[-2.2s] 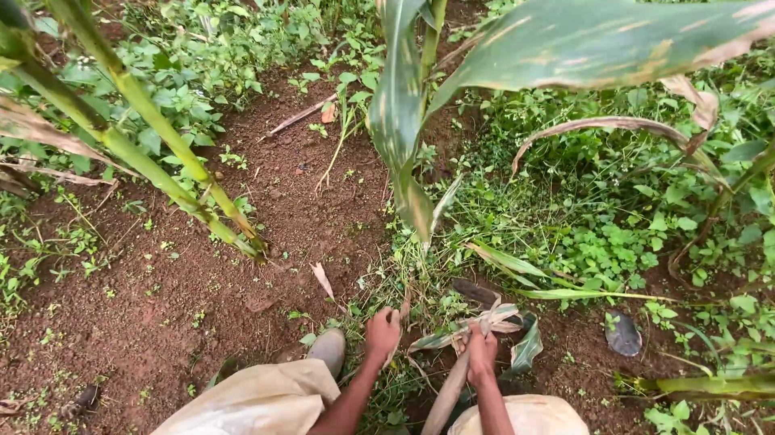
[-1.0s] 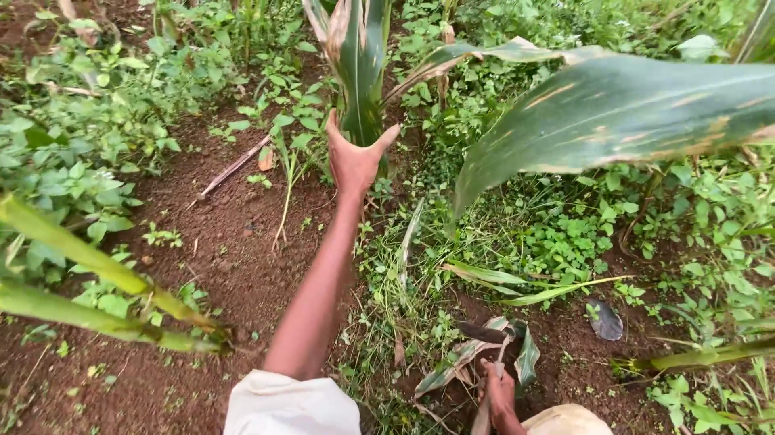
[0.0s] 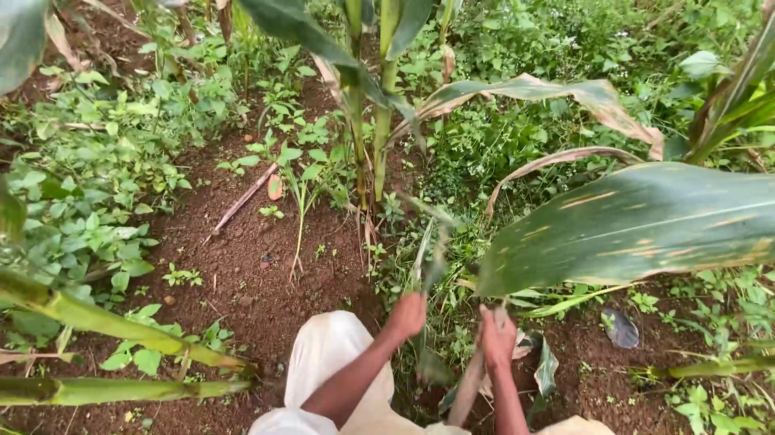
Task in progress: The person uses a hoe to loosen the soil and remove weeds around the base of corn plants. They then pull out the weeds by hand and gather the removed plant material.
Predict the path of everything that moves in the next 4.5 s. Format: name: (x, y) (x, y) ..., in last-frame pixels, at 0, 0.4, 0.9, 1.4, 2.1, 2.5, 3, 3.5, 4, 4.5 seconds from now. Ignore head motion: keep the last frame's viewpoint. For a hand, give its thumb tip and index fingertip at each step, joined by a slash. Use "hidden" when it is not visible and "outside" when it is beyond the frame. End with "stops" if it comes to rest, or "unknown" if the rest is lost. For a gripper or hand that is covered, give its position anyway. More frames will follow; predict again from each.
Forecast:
short wooden-handled hoe: (487, 348) (480, 320) (475, 340) (437, 413) (471, 388) (458, 406) (439, 392) (455, 374) (453, 380) (457, 400)
narrow blue-green corn leaf: (434, 254) (451, 340) (437, 284) (426, 274) stops
left hand: (421, 296)/(423, 309) (433, 377)/(424, 335) (429, 302)/(420, 266) (430, 315)/(425, 287) (464, 327)/(467, 317) (455, 310)/(459, 307) (462, 349)/(475, 329) (452, 316)/(477, 308) (445, 309)/(453, 298) (496, 298)/(500, 301)
right hand: (483, 314)/(481, 321) (465, 303)/(460, 302) (472, 320)/(466, 324) (462, 350)/(456, 360) (472, 371)/(468, 375) (465, 391)/(455, 394) (458, 379)/(448, 379) (469, 365)/(454, 364) (470, 371)/(460, 367) (467, 387)/(458, 387)

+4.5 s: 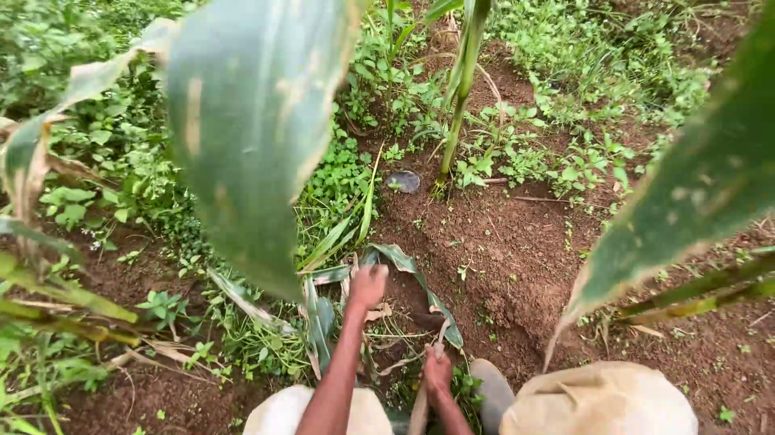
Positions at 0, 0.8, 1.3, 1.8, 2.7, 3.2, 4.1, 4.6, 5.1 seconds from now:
short wooden-handled hoe: (434, 362) (440, 333) (440, 338) (468, 331) (457, 322) (458, 304) (460, 314) (448, 340) (447, 336)
broad corn leaf with tan streaks: (254, 109) (254, 109) (416, 126) (445, 234) (435, 197) (435, 197) (399, 257) (375, 282) (389, 310)
left hand: (382, 271)/(383, 269) (362, 178)/(159, 104) (413, 243)/(426, 241) (422, 344)/(423, 344) (450, 192)/(441, 180) (467, 29)/outside (407, 272)/(389, 261) (374, 325)/(355, 322) (375, 358)/(369, 363)
right hand: (428, 346)/(424, 355) (437, 323)/(433, 326) (432, 329)/(428, 338) (470, 314)/(463, 315) (450, 308)/(443, 314) (451, 296)/(446, 303) (451, 307)/(445, 311) (441, 326)/(437, 333) (442, 315)/(443, 322)

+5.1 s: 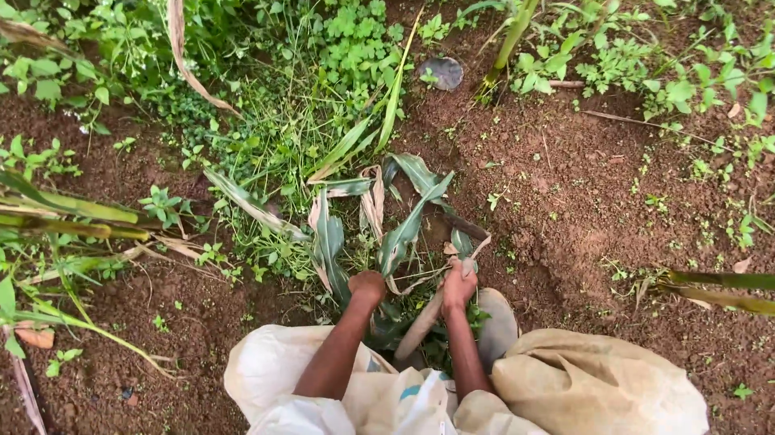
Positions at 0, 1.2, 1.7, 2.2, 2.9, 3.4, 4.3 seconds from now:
broad corn leaf with tan streaks: (402, 236) (409, 163) (432, 192) (326, 146) (305, 188) (327, 182) (357, 173)
left hand: (379, 284)/(373, 286) (369, 232)/(370, 223) (394, 234)/(384, 210) (313, 185)/(327, 175) (282, 149)/(272, 170) (320, 162)/(318, 158) (374, 215)/(373, 211)
right hand: (454, 260)/(453, 268) (400, 216)/(400, 182) (454, 193)/(450, 194) (380, 165)/(374, 141) (344, 223)/(345, 214) (353, 199)/(363, 204) (375, 126)/(374, 101)

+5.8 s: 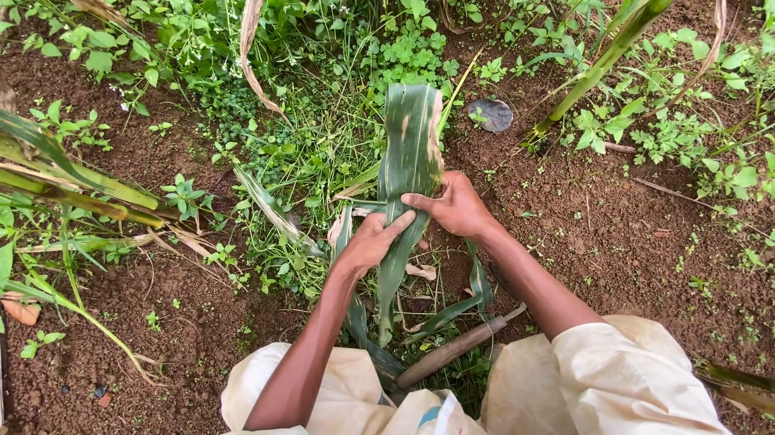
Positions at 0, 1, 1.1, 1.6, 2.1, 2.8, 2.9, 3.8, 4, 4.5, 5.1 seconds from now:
broad corn leaf with tan streaks: (408, 181) (401, 229) (399, 225) (393, 214) (413, 198) (339, 280) (333, 295) (301, 317) stops
wavy green corn leaf: (477, 272) (477, 272) (477, 272) (477, 272) (477, 272) (421, 188) (425, 187) (415, 149) (373, 128) (395, 209) (384, 208)
left hand: (427, 211)/(416, 235) (421, 236)/(412, 234) (417, 234)/(408, 226) (412, 220)/(403, 212) (421, 224)/(406, 241) (327, 316)/(311, 304) (305, 315)/(295, 302) (394, 222)/(388, 193) (380, 182)/(333, 134) (390, 209)/(370, 227) (380, 208)/(380, 190)
right hand: (407, 202)/(407, 194) (432, 197)/(410, 180) (433, 205)/(409, 163) (400, 204)/(403, 192) (412, 185)/(414, 177) (426, 211)/(426, 195) (428, 214)/(429, 202) (445, 203)/(453, 189) (445, 189)/(438, 184) (418, 214)/(418, 194) (397, 236)/(399, 204)

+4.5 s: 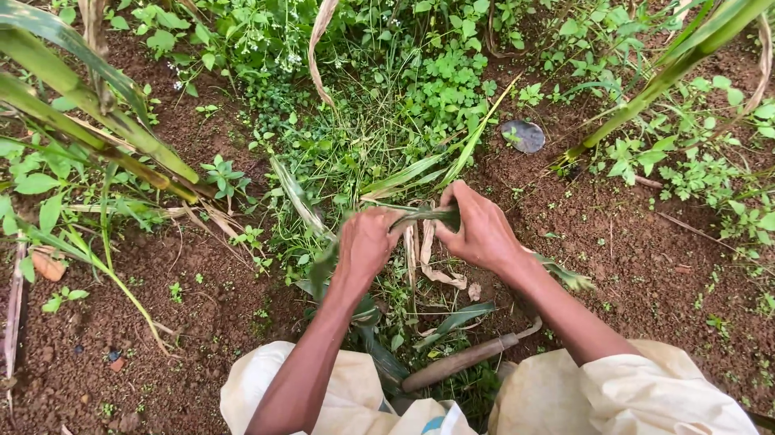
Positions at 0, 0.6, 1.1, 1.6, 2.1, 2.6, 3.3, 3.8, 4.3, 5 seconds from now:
wavy green corn leaf: (424, 216) (413, 215) (424, 236) (441, 209) (444, 211) (447, 212) (461, 209) (447, 213) (440, 206) (427, 223)
left hand: (416, 217)/(394, 232) (408, 215)/(408, 198) (388, 197)/(413, 181) (437, 213)/(428, 199) (434, 215)/(428, 213) (443, 220)/(437, 216) (444, 228)/(432, 224) (436, 227)/(422, 204) (428, 221)/(422, 201) (396, 201)/(375, 153)
right hand: (442, 225)/(445, 206) (419, 244)/(424, 214) (411, 225)/(422, 222) (450, 201)/(440, 191) (447, 187)/(449, 176) (441, 196)/(465, 162) (461, 176)/(481, 153) (435, 189)/(447, 184) (429, 206)/(430, 197) (422, 231)/(421, 231)

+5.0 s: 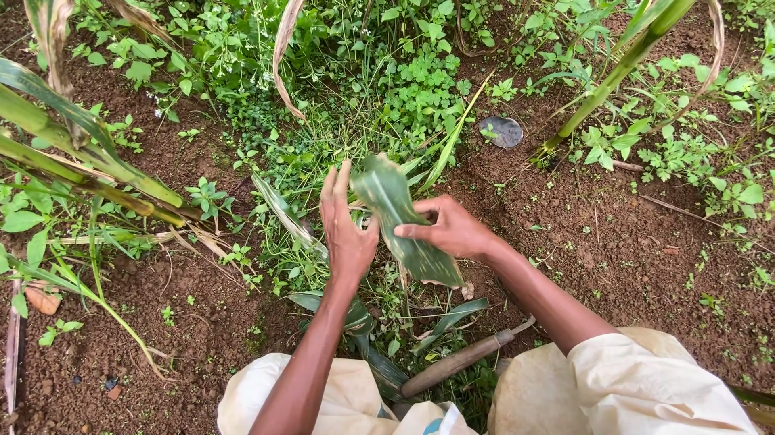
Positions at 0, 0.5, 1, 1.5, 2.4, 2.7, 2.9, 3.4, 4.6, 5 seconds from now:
wavy green corn leaf: (403, 224) (406, 230) (413, 233) (415, 239) (408, 233) (409, 234) (406, 238) (398, 239) (415, 221) (400, 224)
left hand: (376, 206)/(349, 161) (377, 207)/(379, 181) (381, 209)/(381, 193) (384, 215)/(389, 196) (397, 208)/(385, 192) (389, 205)/(379, 195) (393, 205)/(389, 190) (370, 196)/(360, 177) (422, 240)/(419, 237) (409, 236)/(409, 230)
right hand: (401, 233)/(402, 233) (401, 242)/(398, 236) (401, 236)/(401, 227) (404, 238)/(397, 227) (398, 230)/(392, 209) (400, 230)/(398, 219) (395, 233)/(407, 244) (399, 247)/(398, 229) (412, 201)/(420, 184) (418, 210)/(418, 183)

